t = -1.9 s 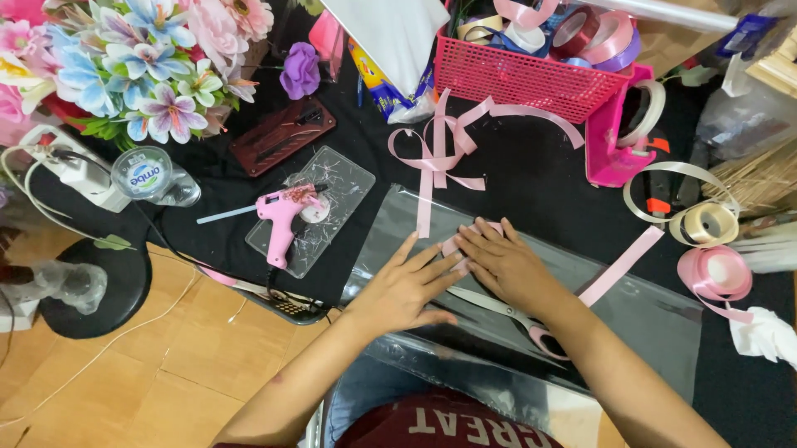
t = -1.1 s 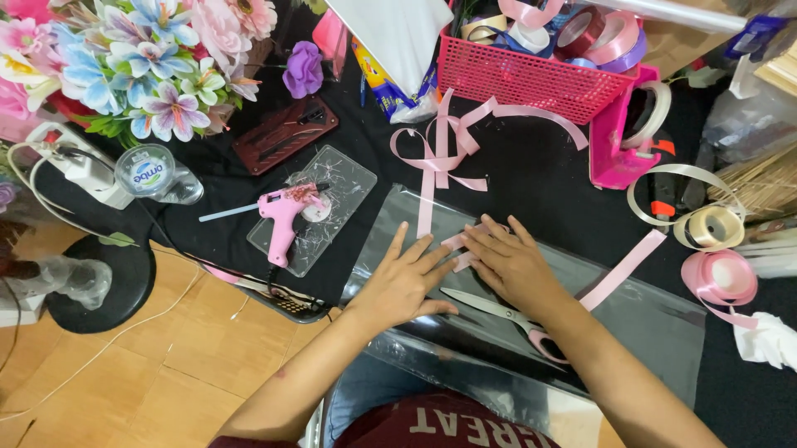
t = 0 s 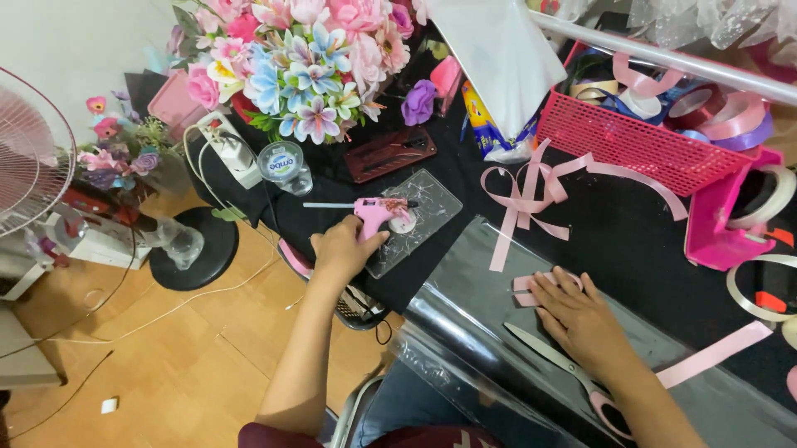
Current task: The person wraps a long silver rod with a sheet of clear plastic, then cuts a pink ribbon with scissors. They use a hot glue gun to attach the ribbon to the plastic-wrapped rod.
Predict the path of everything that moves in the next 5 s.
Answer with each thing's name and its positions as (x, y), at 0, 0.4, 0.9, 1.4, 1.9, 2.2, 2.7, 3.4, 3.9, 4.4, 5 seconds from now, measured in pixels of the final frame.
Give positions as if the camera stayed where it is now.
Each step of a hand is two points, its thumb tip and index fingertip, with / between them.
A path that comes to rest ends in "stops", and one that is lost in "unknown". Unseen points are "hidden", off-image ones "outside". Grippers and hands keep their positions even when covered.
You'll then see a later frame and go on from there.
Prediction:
pink hot glue gun: (372, 213) (339, 203) (422, 251) (491, 282) (497, 283) (496, 284) (497, 283) (500, 280) (503, 297) stops
left hand: (385, 231)/(363, 235) (371, 222)/(368, 203) (427, 283)/(421, 287) (481, 311)/(477, 282) (485, 306)/(482, 282) (484, 306)/(481, 285) (488, 305)/(486, 285) (488, 304)/(484, 282) (491, 324)/(488, 299) stops

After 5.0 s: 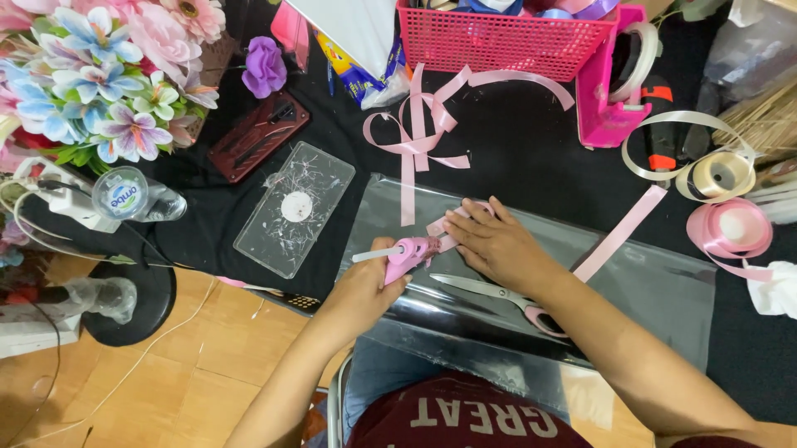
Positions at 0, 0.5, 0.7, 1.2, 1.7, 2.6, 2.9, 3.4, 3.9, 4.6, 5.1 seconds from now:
pink hot glue gun: (406, 255) (409, 258) (415, 257) (423, 254) (378, 238) (234, 217) (261, 205) (259, 204) (263, 210) stops
short pink ribbon strip: (455, 221) (454, 221) (454, 222) (456, 219) (451, 224) (453, 222) (451, 221) (452, 220) (456, 223) (454, 225) (481, 249)
left hand: (406, 284)/(400, 257) (406, 286)/(403, 259) (406, 284)/(405, 257) (410, 279)/(409, 249) (391, 265)/(381, 242) (257, 220)/(267, 235) (277, 222)/(268, 227) (273, 217)/(248, 220) (441, 271)/(447, 258) (440, 267)/(445, 254) (434, 265)/(441, 265)
right hand: (456, 249)/(444, 228) (457, 248)/(444, 228) (456, 249)/(444, 228) (457, 248)/(444, 227) (457, 247)/(444, 226) (459, 247)/(442, 226) (459, 245)/(441, 225) (460, 250)/(441, 224) (456, 251)/(445, 217) (472, 238)/(457, 206) (496, 224)/(469, 213)

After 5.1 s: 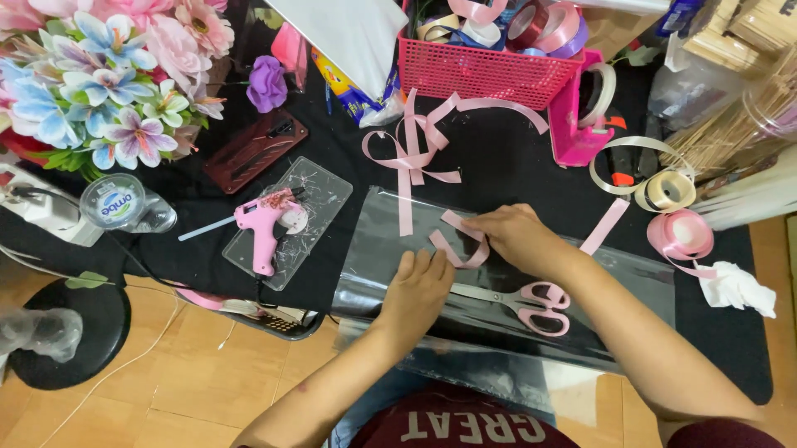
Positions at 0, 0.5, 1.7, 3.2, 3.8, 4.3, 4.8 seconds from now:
short pink ribbon strip: (477, 256) (482, 273) (535, 313) (517, 191) (517, 187) (521, 183) (525, 183)
left hand: (434, 273)/(441, 272) (436, 266)/(442, 268) (494, 279)/(495, 292) (478, 214)/(481, 196) (478, 216)/(481, 197) (500, 260)/(490, 226) (504, 266)/(488, 225)
right hand: (488, 233)/(463, 225) (483, 243)/(480, 239) (558, 300)/(555, 294) (530, 230)/(535, 197) (536, 229)/(546, 195) (539, 263)/(531, 242) (541, 265)/(535, 240)

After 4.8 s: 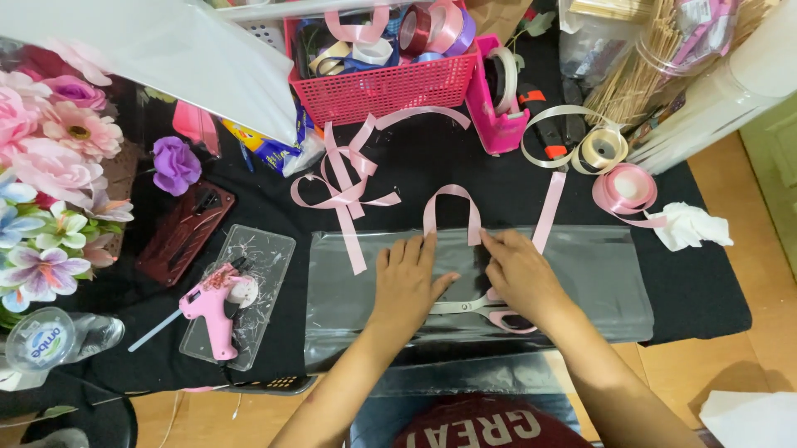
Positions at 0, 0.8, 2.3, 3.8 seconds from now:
short pink ribbon strip: (545, 220) (545, 220) (539, 229) (376, 351)
left hand: (458, 275)/(432, 239) (462, 270)/(431, 238) (465, 282)/(447, 253) (358, 316)/(370, 304)
right hand: (494, 263)/(483, 238) (493, 267)/(478, 242) (535, 277)/(518, 265) (485, 324)/(477, 291)

